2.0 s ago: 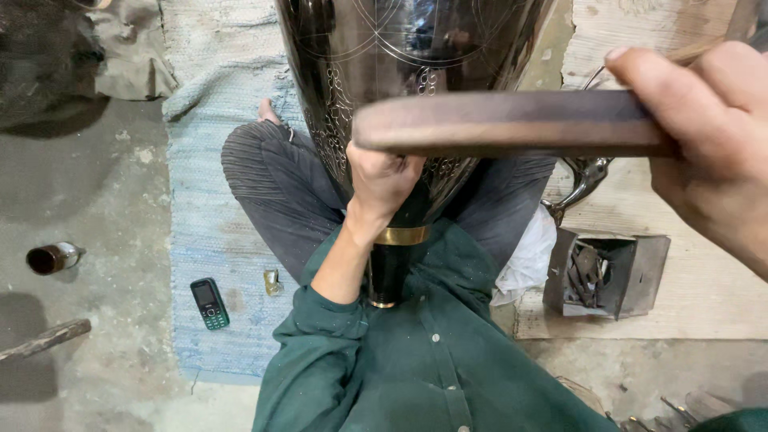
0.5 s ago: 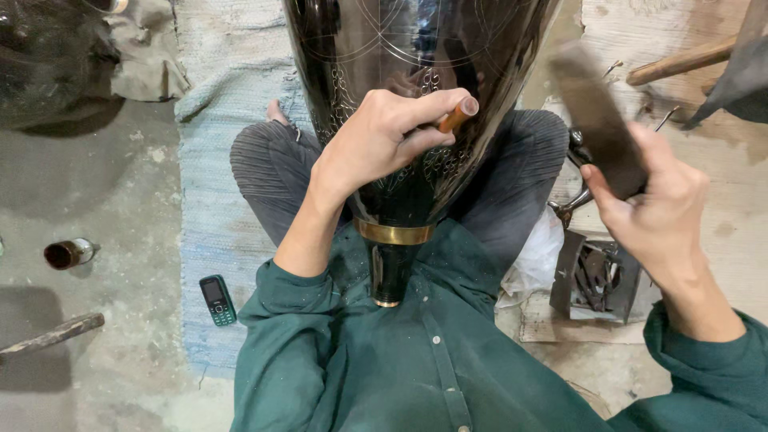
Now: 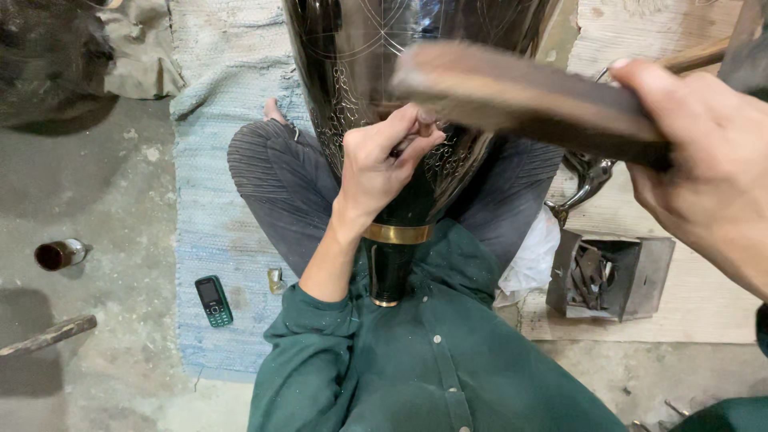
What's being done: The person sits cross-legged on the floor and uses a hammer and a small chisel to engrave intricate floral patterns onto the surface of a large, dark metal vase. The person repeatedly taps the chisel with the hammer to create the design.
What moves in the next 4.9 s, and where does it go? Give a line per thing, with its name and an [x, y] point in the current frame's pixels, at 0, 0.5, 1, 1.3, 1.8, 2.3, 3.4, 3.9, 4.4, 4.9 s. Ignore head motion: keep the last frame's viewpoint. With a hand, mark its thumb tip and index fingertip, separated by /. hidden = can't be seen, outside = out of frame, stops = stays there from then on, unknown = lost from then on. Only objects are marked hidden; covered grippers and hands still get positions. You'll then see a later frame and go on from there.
flat wooden mallet stick: [582, 114] [571, 100] [545, 132] [559, 129] [590, 161] [649, 140] [605, 152] [669, 150] [602, 175] [491, 233]
small orange-handled chisel: [422, 124] [393, 142] [421, 138] [439, 136] [472, 131] [475, 119] [471, 133] [473, 133] [392, 98] [286, 93]
left hand: [433, 139]/[424, 121] [417, 137]/[388, 129] [413, 145]/[406, 135] [425, 139]/[416, 124] [469, 147]/[489, 107] [474, 139]/[497, 97] [466, 151]/[492, 113] [467, 152]/[497, 112] [405, 102]/[399, 83] [295, 90]/[297, 85]
right hand: [660, 141]/[607, 89] [644, 101]/[589, 55] [620, 109]/[568, 79] [652, 126]/[610, 82] [615, 184]/[629, 143] [598, 168]/[620, 154] [600, 167]/[619, 135] [602, 174]/[634, 138] [582, 195]/[606, 163] [484, 208]/[505, 191]

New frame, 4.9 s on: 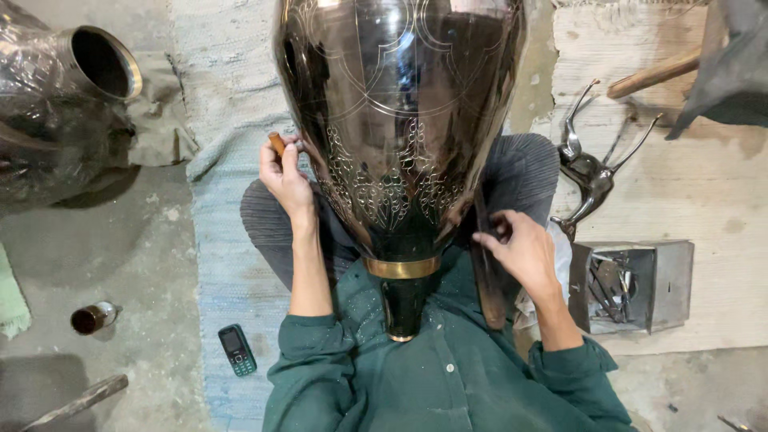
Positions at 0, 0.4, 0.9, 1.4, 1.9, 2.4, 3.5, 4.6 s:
large dark engraved metal vase: [400, 134] [412, 123] [404, 124] [394, 135] stops
flat wooden mallet stick: [486, 258] [479, 262] [479, 262] [479, 262] [476, 257] [550, 211] [539, 130] [539, 128]
small orange-handled chisel: [281, 149] [285, 104] [291, 128] [295, 148] [311, 166] [351, 162] [390, 154] [360, 160]
left hand: [289, 145]/[290, 141] [288, 104]/[291, 87] [289, 118]/[311, 100] [301, 142]/[296, 132] [327, 166]/[305, 145] [369, 167]/[348, 145] [403, 161]/[386, 129] [384, 157]/[359, 140]
right hand: [477, 234]/[496, 215] [536, 88]/[485, 80] [511, 87]/[525, 59] [494, 183]/[496, 161] [459, 261]/[484, 220] [515, 257]/[516, 235] [588, 143]/[578, 104] [584, 150]/[572, 114]

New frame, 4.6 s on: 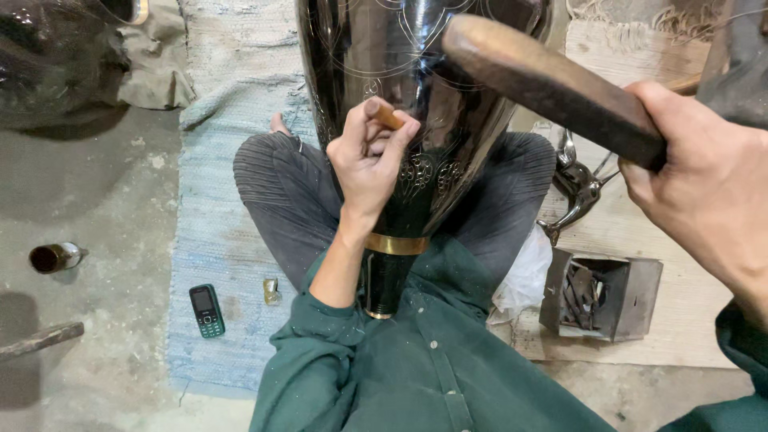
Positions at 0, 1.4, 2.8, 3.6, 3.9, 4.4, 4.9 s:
flat wooden mallet stick: [588, 106] [486, 117] [531, 101] [590, 148] [598, 141] [579, 178] [581, 144]
small orange-handled chisel: [391, 120] hidden hidden [465, 112] [473, 112] [451, 111] [449, 121]
left hand: [415, 122]/[395, 99] [411, 140]/[398, 132] [424, 128]/[409, 123] [471, 130]/[484, 88] [476, 130]/[483, 97] [455, 132]/[473, 85] [449, 136]/[466, 94]
right hand: [621, 136]/[621, 97] [602, 85]/[544, 65] [608, 90]/[575, 57] [617, 180]/[623, 145] [613, 173]/[632, 142] [573, 202]/[590, 175] [620, 172]/[621, 137]

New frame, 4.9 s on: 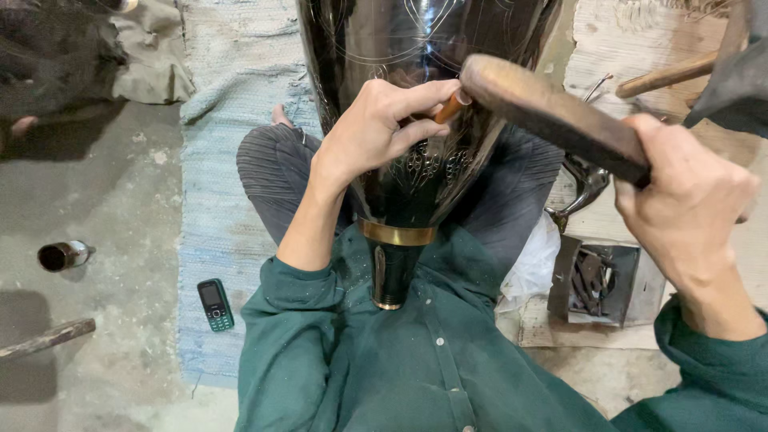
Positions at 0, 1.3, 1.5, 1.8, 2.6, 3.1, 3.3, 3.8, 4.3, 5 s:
flat wooden mallet stick: [586, 134] [596, 108] [562, 135] [579, 158] [579, 212] [545, 194] [562, 185] [617, 143] [548, 102] [519, 94]
small orange-handled chisel: [445, 113] [435, 112] [442, 110] [454, 119] [478, 144] [455, 118] [458, 121] [447, 114] [392, 122] [423, 117]
left hand: [446, 128]/[463, 84] [445, 123]/[441, 83] [447, 126]/[453, 81] [458, 137]/[472, 98] [469, 154]/[506, 130] [452, 138]/[481, 101] [452, 137]/[481, 103] [443, 131]/[465, 94] [409, 121]/[394, 105] [410, 123]/[396, 120]
right hand: [627, 162]/[629, 126] [593, 144]/[620, 104] [583, 161]/[590, 133] [591, 184]/[604, 157] [553, 204]/[585, 186] [544, 211]/[563, 177] [555, 200]/[575, 180] [588, 163]/[624, 127] [645, 112]/[602, 64] [621, 82]/[580, 52]

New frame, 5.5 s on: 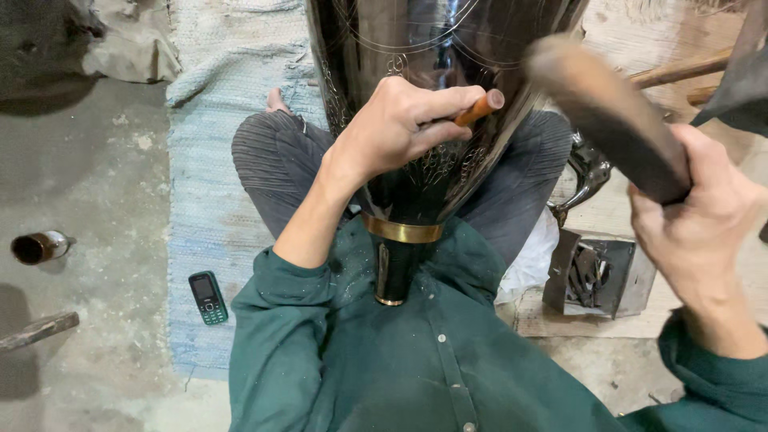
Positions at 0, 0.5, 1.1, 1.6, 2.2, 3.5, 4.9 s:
flat wooden mallet stick: [634, 144] [630, 215] [580, 186] [600, 168] [587, 129] [643, 135] [585, 117]
small orange-handled chisel: [469, 115] [484, 145] [394, 100] [412, 126] hidden hidden hidden
left hand: [469, 135]/[485, 93] [474, 156]/[512, 139] [416, 104]/[401, 82] [434, 124]/[403, 106] [426, 131]/[408, 127] [462, 125]/[451, 107] [425, 127]/[410, 122]
right hand: [639, 165]/[658, 136] [568, 206]/[592, 202] [535, 220]/[563, 192] [576, 191]/[608, 158] [675, 138]/[654, 89] [676, 155]/[672, 111] [693, 127]/[646, 71]

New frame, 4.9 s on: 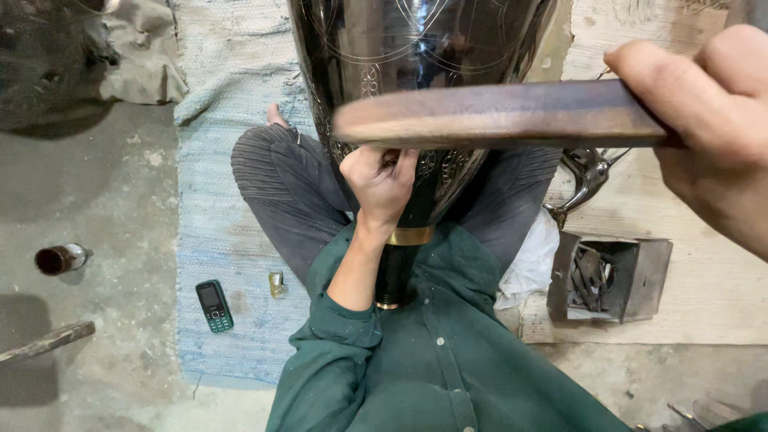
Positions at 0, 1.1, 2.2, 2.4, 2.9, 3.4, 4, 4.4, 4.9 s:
large dark engraved metal vase: [413, 86] [413, 86] [413, 86] [413, 86] [428, 82] [427, 87] stops
flat wooden mallet stick: [552, 115] [539, 157] [508, 217] [500, 237] [478, 242] stops
small orange-handled chisel: hidden hidden [288, 104] [290, 78] [294, 68] [295, 102] [494, 183] [508, 101] [445, 203]
left hand: [418, 132]/[403, 128] [418, 148]/[413, 134] [300, 104]/[300, 101] [295, 83]/[303, 81] [298, 71]/[307, 67] [301, 100]/[309, 101] [416, 201]/[393, 157] [323, 151]/[317, 144] [395, 219]/[388, 200]
right hand: [677, 121]/[624, 69] [612, 139]/[573, 110] [485, 234]/[517, 210] [492, 202]/[512, 185] [526, 108]/[497, 90] [491, 165]/[516, 128] [520, 159]/[520, 148] [467, 107]/[481, 84] [418, 241]/[419, 178]

